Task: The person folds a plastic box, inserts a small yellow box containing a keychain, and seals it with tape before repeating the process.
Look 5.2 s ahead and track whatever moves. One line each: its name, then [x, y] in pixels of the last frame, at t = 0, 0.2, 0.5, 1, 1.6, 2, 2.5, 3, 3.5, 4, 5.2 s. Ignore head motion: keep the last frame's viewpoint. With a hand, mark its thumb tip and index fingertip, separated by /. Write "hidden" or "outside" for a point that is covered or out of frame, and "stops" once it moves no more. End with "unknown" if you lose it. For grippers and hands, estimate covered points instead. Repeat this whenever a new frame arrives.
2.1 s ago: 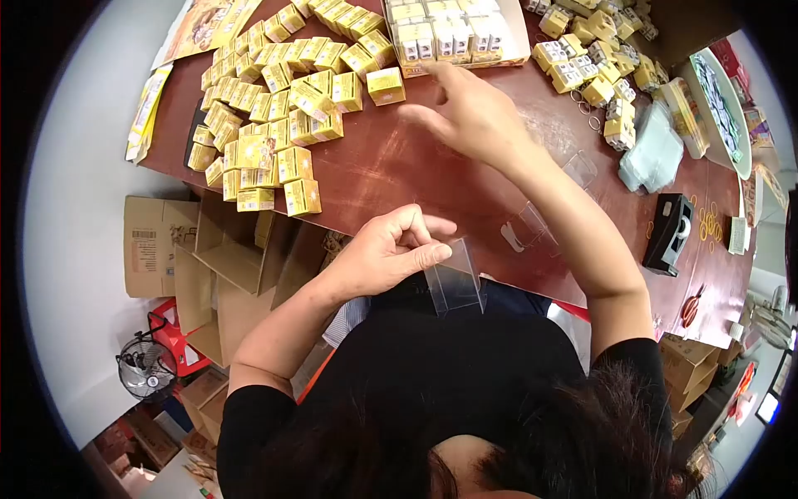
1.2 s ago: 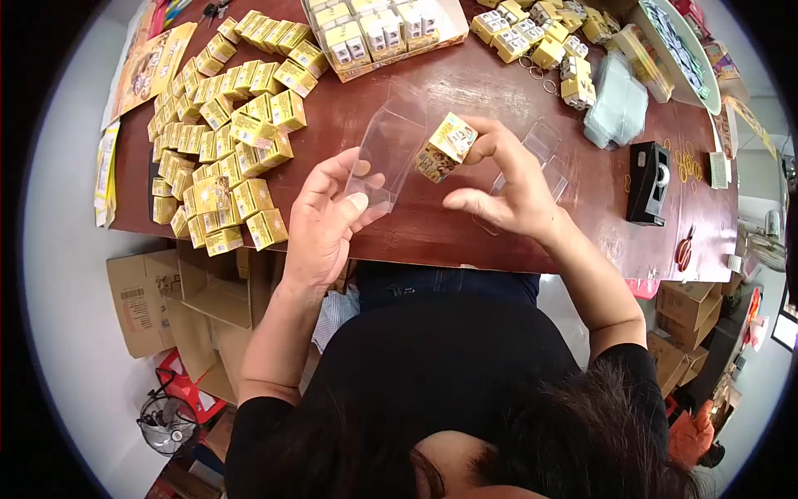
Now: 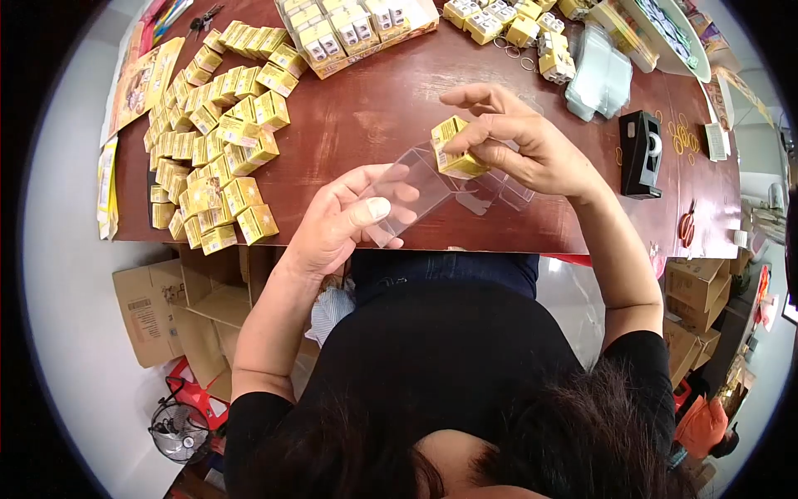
clear plastic box: [409, 191] [405, 185] [417, 187] [424, 180] [427, 168] [431, 130] [429, 93] [404, 104] [408, 126] [363, 154] [452, 211]
small yellow box: [458, 147] [464, 146] [475, 147] [484, 163] [475, 159] [487, 114] [470, 77] [389, 113] [393, 137] [350, 183] [449, 252]
yellow and white keychain: hidden hidden hidden hidden hidden hidden [498, 5] [478, 25] [468, 61] [460, 86] [455, 200]
left hand: [383, 202]/[402, 171] [382, 191]/[398, 159] [402, 194]/[410, 164] [386, 168]/[410, 146] [405, 161]/[412, 134] [428, 133]/[423, 99] [428, 106]/[419, 71] [379, 96]/[389, 81] [393, 119]/[396, 102] [338, 160]/[347, 141] [441, 242]/[422, 155]
right hand: [483, 160]/[455, 161] [474, 168]/[454, 136] [497, 182]/[491, 103] [507, 186]/[486, 132] [500, 186]/[479, 137] [494, 149]/[490, 82] [479, 105]/[486, 80] [491, 36]/[458, 14] [498, 50]/[482, 26] [449, 89]/[450, 60] [546, 167]/[544, 83]

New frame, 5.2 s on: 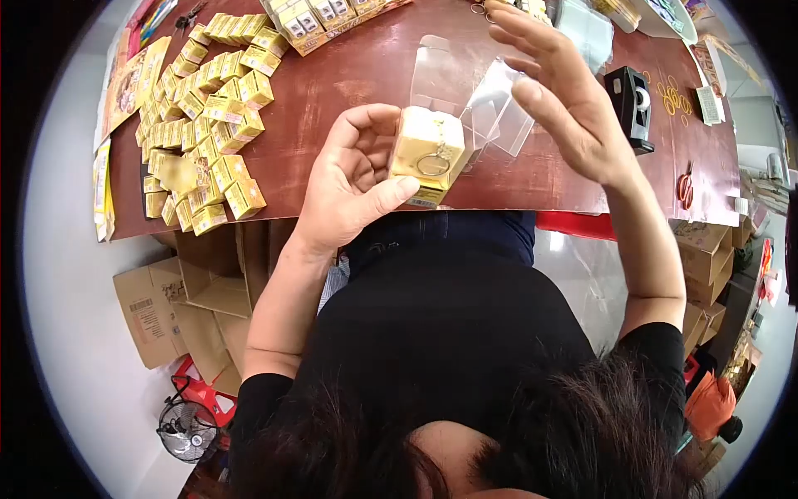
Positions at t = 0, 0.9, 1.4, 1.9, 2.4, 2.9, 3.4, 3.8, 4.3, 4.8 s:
clear plastic box: [428, 152] [473, 234] [479, 230] [546, 125] [562, 119] [562, 119] [553, 115] [546, 111] [571, 98] [563, 95]
small yellow box: [425, 190] [471, 251] [477, 249] [549, 142] [567, 134] [563, 130] [556, 126] [548, 126] [579, 119] [576, 115]
yellow and white keychain: [429, 140] [474, 223] [481, 217] [550, 112] [566, 113] [565, 114] [554, 108] [548, 105] [572, 85] [563, 80]
left hand: [416, 182]/[394, 103] [469, 229]/[470, 204] [477, 223]/[473, 200] [539, 133]/[536, 119] [548, 136]/[570, 126] [548, 136]/[566, 109] [544, 132]/[561, 122] [532, 137]/[554, 114] [575, 121]/[552, 58] [574, 116]/[540, 57]
right hand: [516, 93]/[502, 16] [486, 238]/[487, 216] [492, 233]/[486, 214] [644, 138]/[643, 134] [644, 154]/[643, 153] [579, 151]/[590, 115] [547, 139]/[559, 130] [646, 139]/[637, 140] [639, 154]/[638, 155] [600, 143]/[606, 103]

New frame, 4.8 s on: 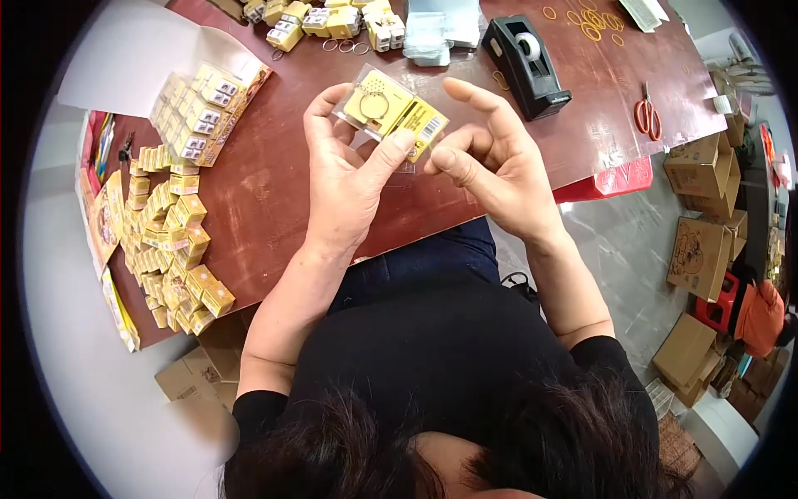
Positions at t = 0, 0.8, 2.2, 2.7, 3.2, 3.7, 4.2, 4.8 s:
clear plastic box: [390, 115] [171, 26] hidden hidden hidden hidden hidden hidden
small yellow box: [416, 127] [184, 21] hidden hidden hidden hidden hidden hidden
yellow and white keychain: [377, 102] [161, 30] hidden hidden hidden hidden hidden hidden
clear plastic box: [399, 172] [399, 172] [374, 165] [322, 177] [340, 224] [340, 257] [344, 267] [332, 273]
left hand: [406, 134]/[353, 88] [186, 24]/[151, 18] [345, 143]/[348, 132] [317, 194]/[271, 159] [343, 263]/[285, 214] [292, 279]/[290, 262] [290, 265]/[284, 256] [288, 298]/[279, 294]
right hand: [440, 153]/[443, 92] [400, 99]/[409, 63] [371, 156]/[366, 110] [285, 167]/[303, 165] [318, 258]/[313, 201] [315, 264]/[308, 251] [298, 263]/[297, 251] [243, 258]/[222, 237]

